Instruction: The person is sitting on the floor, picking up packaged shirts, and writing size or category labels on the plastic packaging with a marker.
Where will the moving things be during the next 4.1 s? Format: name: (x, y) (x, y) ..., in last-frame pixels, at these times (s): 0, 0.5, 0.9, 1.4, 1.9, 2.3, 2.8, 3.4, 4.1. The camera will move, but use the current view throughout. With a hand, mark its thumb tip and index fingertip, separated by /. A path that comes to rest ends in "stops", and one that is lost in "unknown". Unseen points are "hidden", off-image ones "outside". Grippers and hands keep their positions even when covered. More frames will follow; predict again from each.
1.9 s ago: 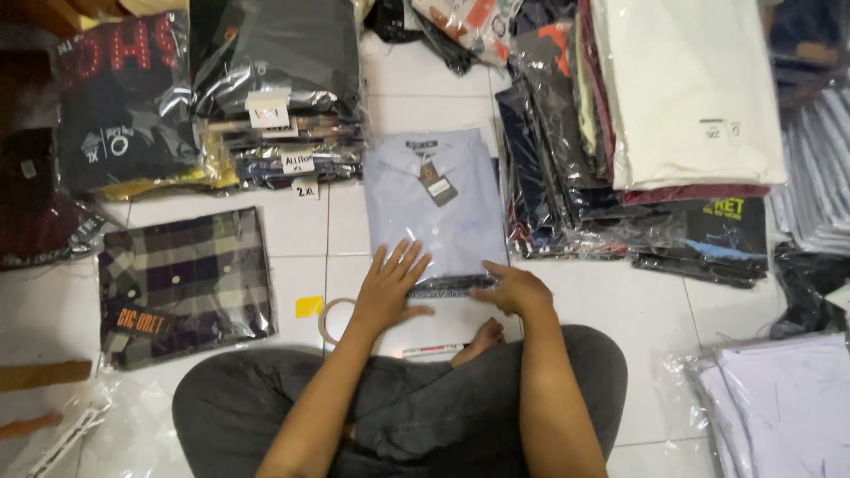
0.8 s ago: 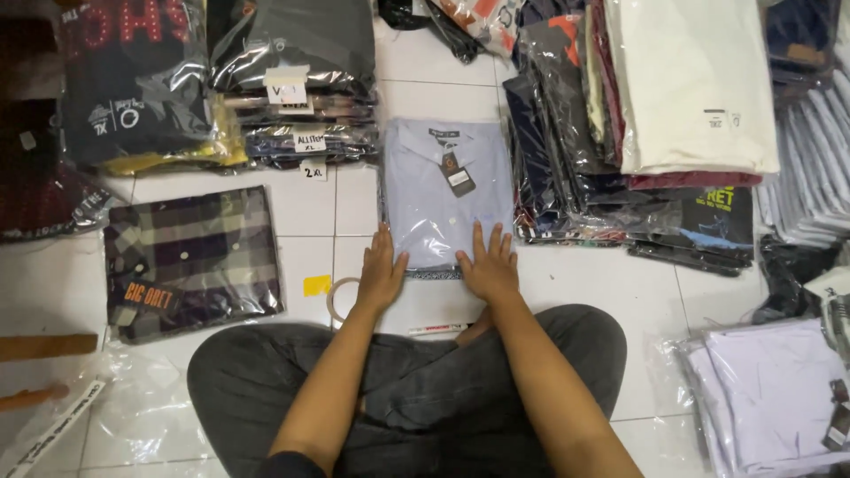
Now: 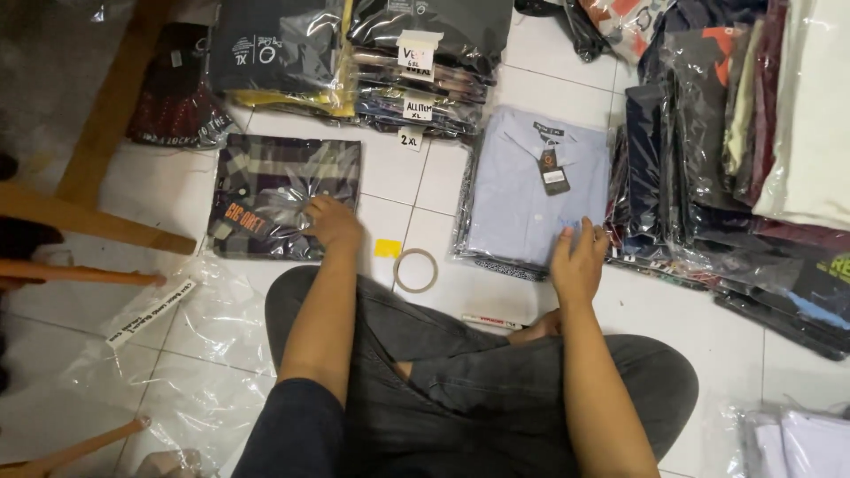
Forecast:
bagged plaid shirt with orange tag: (286, 198) (282, 195) (355, 189) (350, 196) (355, 196) (379, 273) (376, 360) (369, 376) (365, 363)
left hand: (341, 216)/(320, 198) (334, 213)/(325, 205) (380, 234)/(388, 218) (312, 206)/(281, 233) (329, 198)/(312, 201) (324, 272)/(313, 256) (321, 377)/(311, 358) (309, 385)/(293, 369) (294, 346)/(264, 336)
right hand: (566, 231)/(583, 220) (567, 230)/(581, 220) (543, 233)/(559, 218) (434, 309)/(416, 290) (432, 311)/(423, 293) (483, 248)/(474, 238) (416, 315)/(420, 293) (398, 327)/(405, 309) (419, 316)/(419, 298)

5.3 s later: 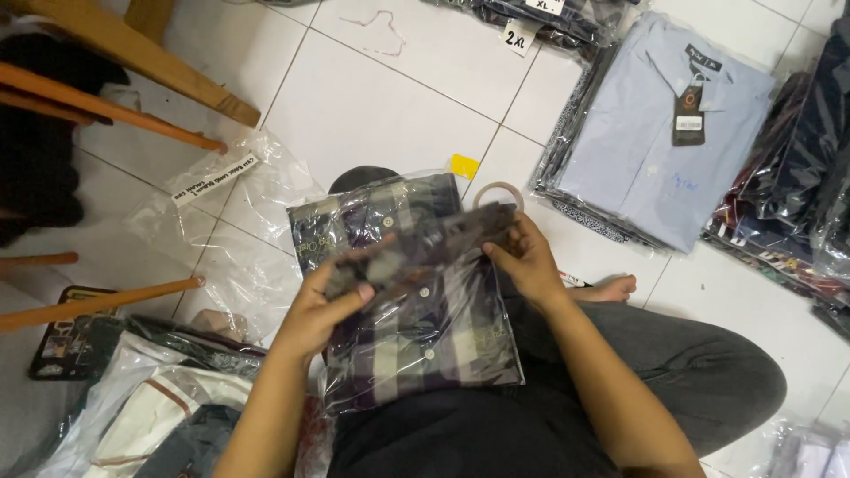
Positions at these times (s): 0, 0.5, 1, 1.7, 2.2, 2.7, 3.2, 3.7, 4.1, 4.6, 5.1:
bagged plaid shirt with orange tag: (418, 259) (423, 309) (427, 298) stops
left hand: (377, 303)/(384, 275) (378, 283)/(375, 267) (424, 289)/(412, 252) (426, 292)/(412, 238) (420, 290)/(411, 239) (417, 290)/(411, 241) (418, 291)/(409, 242) (418, 291)/(409, 242) (417, 292)/(409, 242) (418, 292)/(408, 242) (374, 274)/(371, 252)
right hand: (482, 253)/(493, 220) (437, 283)/(438, 260) (408, 306)/(439, 251) (433, 295)/(449, 242) (430, 290)/(452, 237) (429, 292)/(452, 237) (428, 293)/(451, 239) (427, 293)/(452, 239) (428, 293)/(451, 240) (427, 295)/(452, 242) (502, 247)/(526, 226)

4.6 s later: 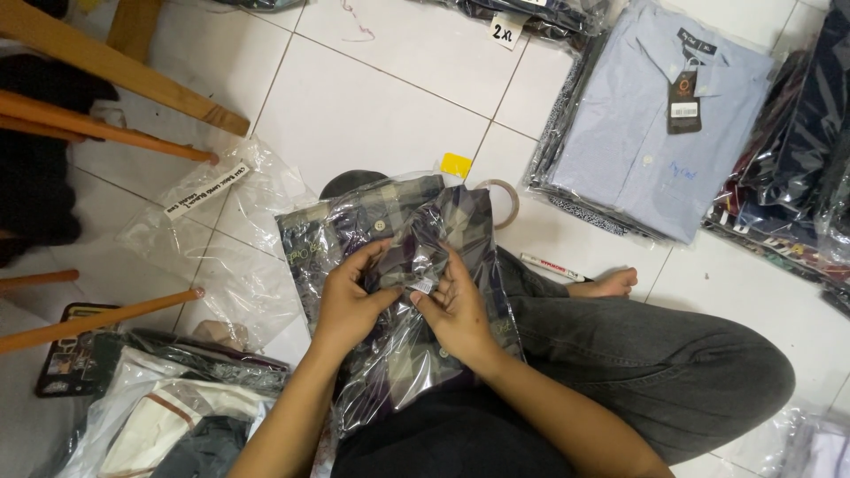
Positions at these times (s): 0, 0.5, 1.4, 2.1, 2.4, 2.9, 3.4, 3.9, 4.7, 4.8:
bagged plaid shirt with orange tag: (422, 300) (418, 304) (369, 296) (359, 299) (355, 300) (575, 173) (639, 138) (662, 125) stops
small yellow-backed white label: (456, 165) (456, 165) (456, 165) (456, 165) (456, 165) hidden hidden hidden (609, 188) (644, 188)
white permanent marker: (552, 267) (552, 267) (552, 267) (552, 267) (552, 267) (552, 267) (552, 267) (604, 247) (687, 214) (688, 212)
left hand: (401, 296)/(389, 245) (357, 280)/(355, 257) (273, 262)/(290, 255) (272, 265)/(280, 265) (271, 289)/(286, 280) (516, 146)/(486, 92) (528, 110)/(513, 103) (447, 164)/(457, 146) (603, 198)/(612, 179) (616, 192)/(635, 187)
right hand: (412, 298)/(435, 241) (485, 245)/(511, 221) (453, 265)/(452, 259) (416, 290)/(429, 248) (421, 299)/(438, 260) (667, 220)/(683, 206) (697, 197)/(738, 192) (537, 273)/(536, 265) (647, 205)/(674, 211) (646, 202)/(675, 210)

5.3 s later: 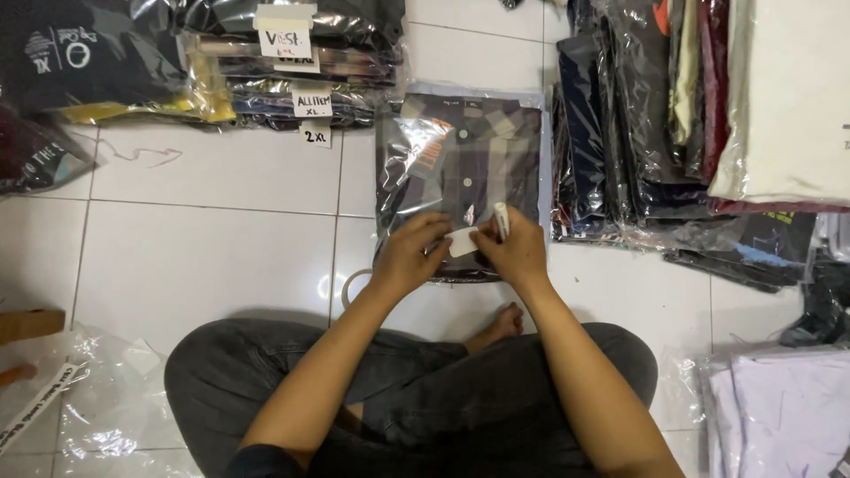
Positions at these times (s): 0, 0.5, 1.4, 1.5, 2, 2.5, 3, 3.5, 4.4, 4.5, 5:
white permanent marker: (502, 223) (547, 254) (560, 243) (548, 238) (512, 240) (511, 238) (518, 238) (508, 241) (515, 244) stops
left hand: (448, 244)/(453, 230) (468, 254)/(470, 236) (465, 265)/(451, 236) stops
right hand: (474, 240)/(492, 237) (570, 227)/(528, 225) (543, 233)/(541, 220) (505, 240)/(520, 224) (480, 244)/(480, 234) (479, 243)/(479, 238) (484, 238)/(489, 238) (473, 241)/(479, 240) (479, 242)/(483, 243) stops

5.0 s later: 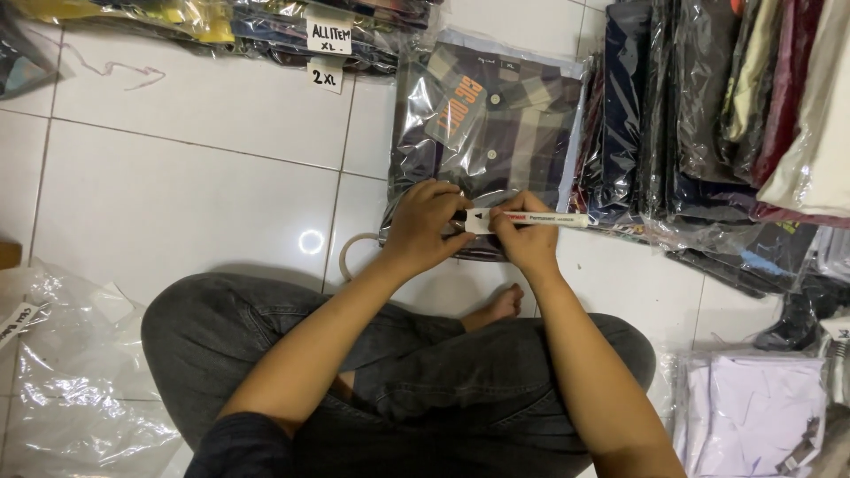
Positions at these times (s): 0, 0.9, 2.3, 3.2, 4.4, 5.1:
white permanent marker: (535, 218) (520, 215) (518, 216) (543, 217) (519, 214) (523, 213)

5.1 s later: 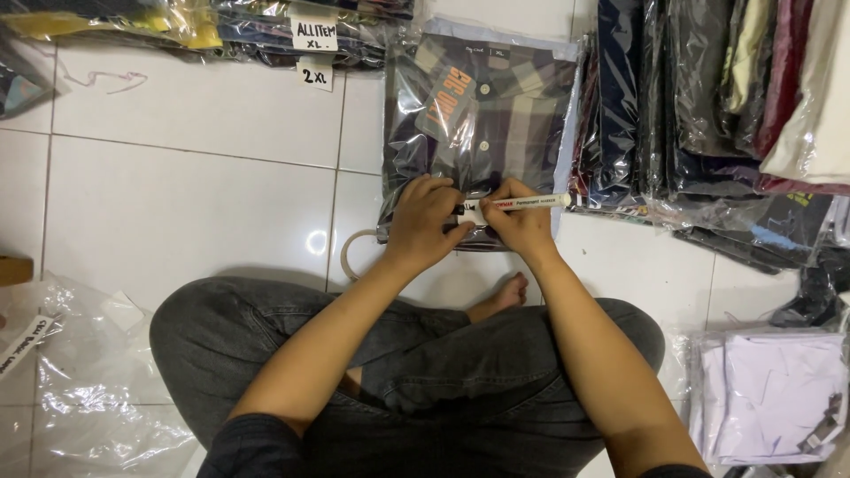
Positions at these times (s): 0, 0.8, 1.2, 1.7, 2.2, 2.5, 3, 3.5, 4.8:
white permanent marker: (522, 202) (544, 200) (538, 201) (540, 201) (532, 201) (529, 203) (530, 201) (548, 198) (533, 200)
right hand: (482, 205)/(490, 206) (500, 202)/(507, 204) (500, 203)/(504, 202) (497, 201)/(503, 204) (489, 201)/(498, 205) (487, 205)/(497, 206) (485, 202)/(495, 204) (501, 197)/(507, 200) (490, 200)/(497, 205)

